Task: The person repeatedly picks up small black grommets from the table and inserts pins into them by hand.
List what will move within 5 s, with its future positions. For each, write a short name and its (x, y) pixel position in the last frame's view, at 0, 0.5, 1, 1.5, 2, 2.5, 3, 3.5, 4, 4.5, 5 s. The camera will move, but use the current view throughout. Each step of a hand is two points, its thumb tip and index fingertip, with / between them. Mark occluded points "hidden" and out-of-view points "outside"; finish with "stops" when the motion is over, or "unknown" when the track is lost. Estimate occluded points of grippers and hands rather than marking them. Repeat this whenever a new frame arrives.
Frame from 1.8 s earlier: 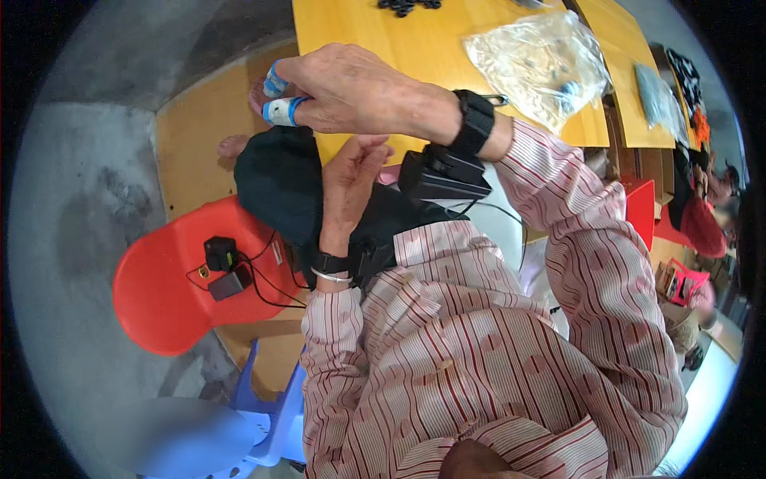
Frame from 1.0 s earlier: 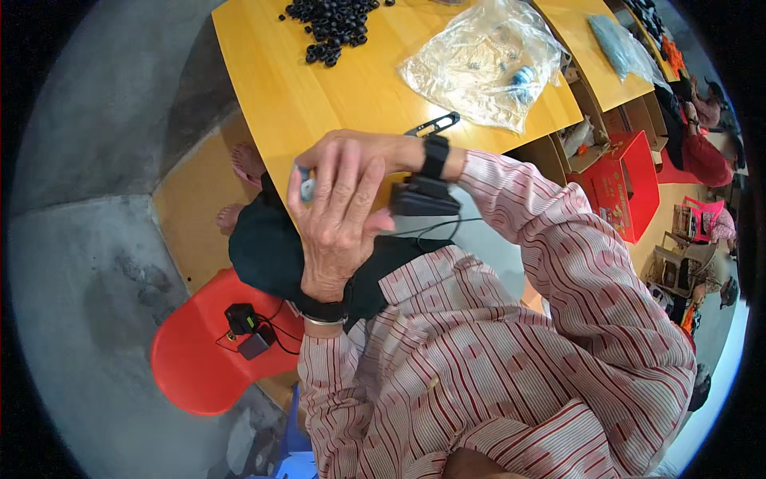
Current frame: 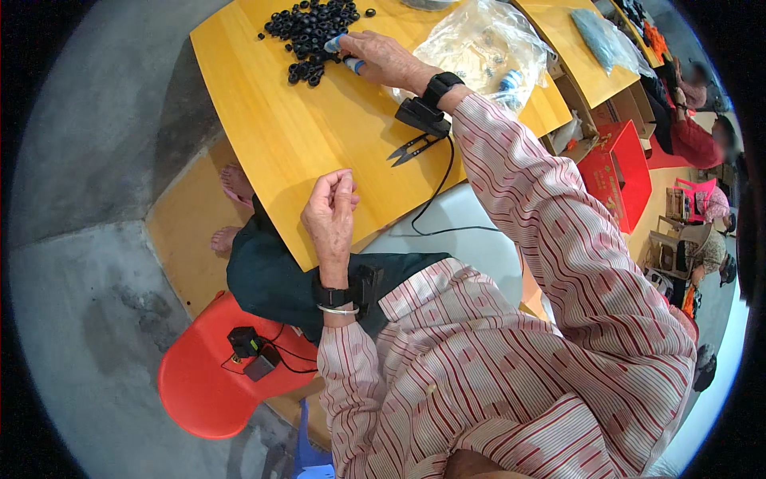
black grommet: hidden (339, 104) (332, 181) (332, 186) (346, 182) stops
left hand: (346, 178)/(347, 174) (338, 181)/(333, 166) (341, 184)/(333, 168) (338, 191)/(334, 175) (349, 189)/(347, 176) stops
right hand: (357, 65)/(342, 50) (351, 106)/(339, 86) (351, 163)/(336, 148) (382, 169)/(371, 156) (483, 77)/(479, 60) (469, 74)/(465, 62) (481, 59)/(481, 43) (466, 68)/(462, 52) (460, 73)/(450, 59) (465, 62)/(462, 53) (479, 69)/(477, 50)

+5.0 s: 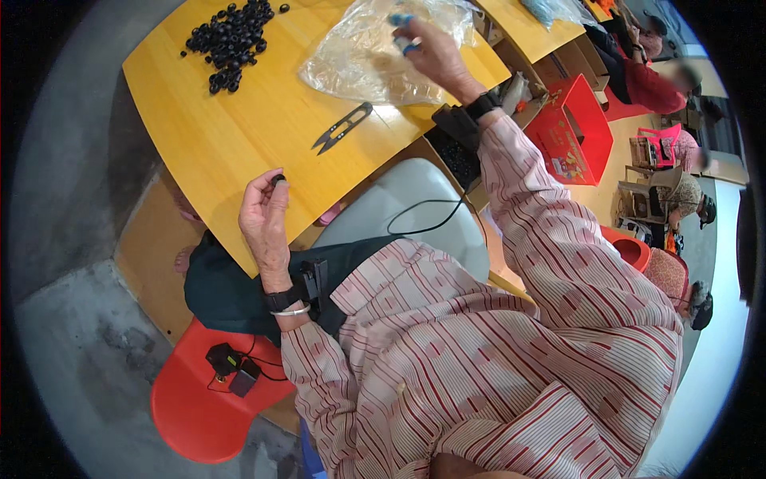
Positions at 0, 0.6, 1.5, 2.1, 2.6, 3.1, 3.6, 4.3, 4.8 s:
black grommet: (278, 178) (273, 178) (218, 199) (224, 194) (229, 191) (236, 189) (251, 187) (256, 185) (260, 186)
left hand: (279, 186)/(275, 174) (277, 183)/(274, 171) (216, 202)/(219, 194) (235, 194)/(237, 187) (231, 193)/(229, 185) (239, 193)/(235, 183) (256, 191)/(247, 180) (260, 192)/(255, 182) (264, 192)/(261, 184)
right hand: (400, 41)/(395, 22) (386, 54)/(375, 40) (269, 194)/(247, 183) (265, 201)/(248, 188) (261, 192)/(231, 171) (259, 192)/(233, 163) (260, 183)/(230, 160) (285, 184)/(243, 182) (269, 99)/(252, 81)

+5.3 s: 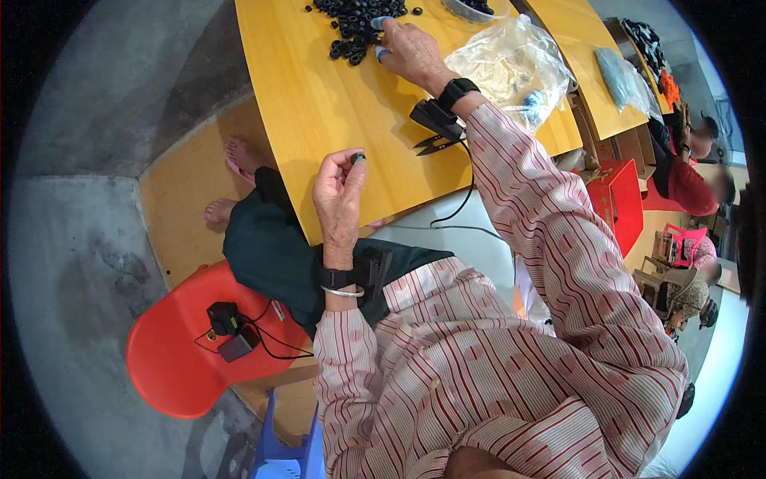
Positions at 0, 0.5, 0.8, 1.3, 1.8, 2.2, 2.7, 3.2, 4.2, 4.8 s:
black grommet: (358, 158) (340, 155) (337, 152) (338, 154) (339, 155) (341, 156) (360, 158) (362, 159) (371, 162) (376, 164)
small metal pin: (360, 157) (342, 152) (339, 149) (341, 150) (341, 152) (343, 154) (366, 157) (367, 156) hidden hidden
small black plastic insert: hidden (370, 106) (358, 158) (356, 166) (355, 164) (357, 168) (374, 158) (375, 156) (377, 158) (382, 160)
left hand: (363, 165)/(361, 154) (347, 159)/(343, 149) (342, 156)/(336, 145) (345, 158)/(338, 145) (344, 158)/(337, 146) (344, 160)/(341, 148) (366, 165)/(360, 151) (369, 164)/(362, 151) (376, 168)/(368, 157) (382, 170)/(377, 159)
right hand: (386, 50)/(389, 36) (384, 108)/(380, 74) (375, 163)/(358, 122) (375, 169)/(365, 143) (374, 175)/(364, 136) (369, 176)/(357, 144) (388, 162)/(380, 123) (388, 160)/(380, 125) (390, 161)/(378, 128) (392, 158)/(384, 131)

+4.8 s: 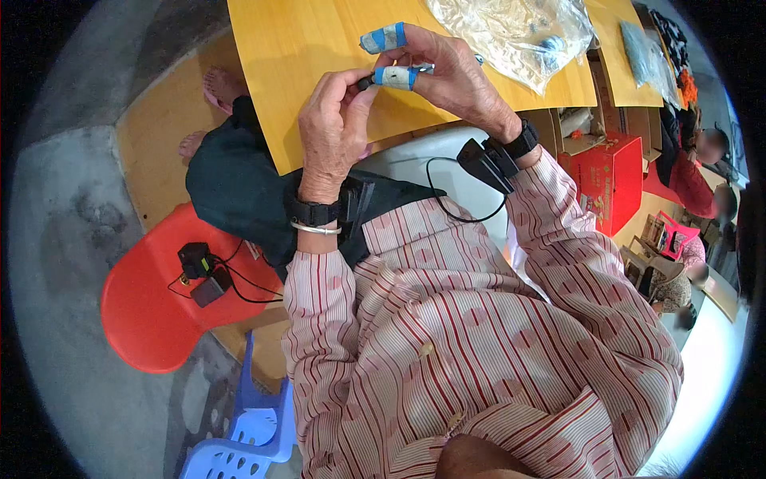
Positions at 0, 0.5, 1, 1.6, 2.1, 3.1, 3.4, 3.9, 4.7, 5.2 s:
black grommet: (364, 84) (360, 82) (357, 82) (364, 85) (348, 76) (363, 83) (374, 90) (371, 99) (376, 124) (388, 111)
small black plastic insert: (371, 79) (370, 76) (364, 78) (356, 74) (350, 70) (363, 78) (367, 82) (373, 87) (383, 95) (389, 100)
left hand: (370, 91)/(365, 78) (367, 90)/(362, 79) (365, 89)/(359, 80) (371, 91)/(364, 80) (346, 85)/(351, 75) (359, 87)/(367, 82) (359, 91)/(373, 90) (337, 87)/(350, 83) (402, 165)/(374, 86) (364, 125)/(344, 74)
right hand: (383, 77)/(376, 47) (389, 74)/(379, 41) (377, 77)/(369, 45) (381, 79)/(369, 48) (387, 98)/(386, 46) (383, 103)/(374, 72) (377, 113)/(378, 81) (372, 116)/(376, 80) (379, 158)/(376, 106) (399, 129)/(402, 95)

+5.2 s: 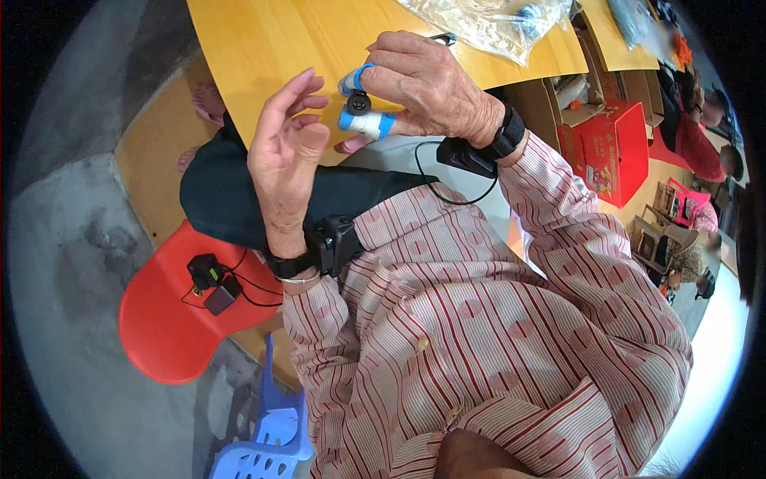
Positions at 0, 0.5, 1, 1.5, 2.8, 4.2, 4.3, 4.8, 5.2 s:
black grommet: (359, 104) (417, 90) hidden hidden hidden hidden hidden hidden hidden
left hand: (333, 123)/(310, 75) (328, 113)/(322, 92) (315, 108)/(313, 91) (322, 114)/(321, 97) (330, 77)/(335, 72) (323, 78)/(334, 69) (323, 80)/(332, 69) (334, 94)/(331, 82) (339, 91)/(336, 77)
right hand: (375, 120)/(370, 86) (423, 100)/(429, 78) (575, 116)/(583, 113) (578, 114)/(583, 108) outside (358, 89)/(339, 65) (363, 90)/(343, 69) (409, 53)/(398, 24) (507, 7)/outside

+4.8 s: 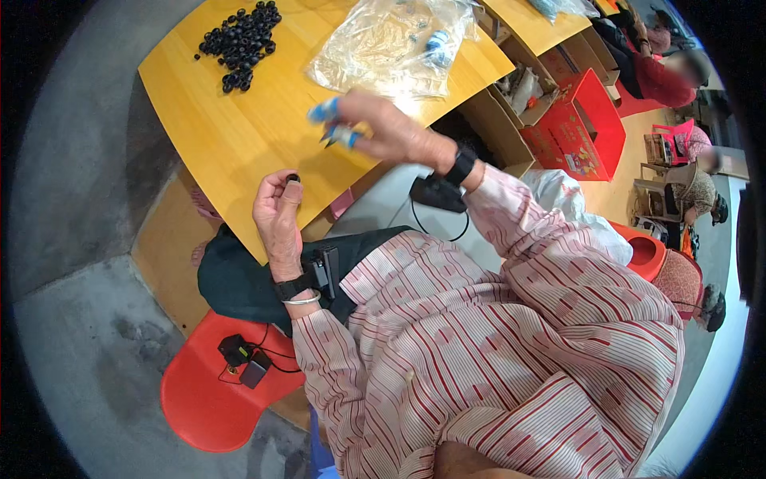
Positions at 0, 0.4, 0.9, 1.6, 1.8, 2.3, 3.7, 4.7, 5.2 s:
black grommet: (293, 178) (294, 176) (291, 177) (272, 179) (267, 179) (263, 179) (261, 178) (285, 172) (288, 169)
small metal pin: hidden hidden hidden hidden hidden (272, 174) hidden (286, 174) (289, 168)
left hand: (296, 185)/(292, 175) (298, 181)/(293, 170) (298, 180)/(293, 171) (271, 177)/(266, 170) (275, 175)/(266, 170) (268, 175)/(266, 171) (268, 174)/(262, 171) (291, 177)/(284, 163) (293, 177)/(289, 161)
right hand: (340, 132)/(321, 113) (417, 47)/(405, 37) (412, 52)/(400, 42) (303, 175)/(274, 168) (303, 178)/(274, 173) (293, 168)/(269, 159) (302, 177)/(282, 169) (303, 166)/(283, 155) (312, 159)/(283, 157)

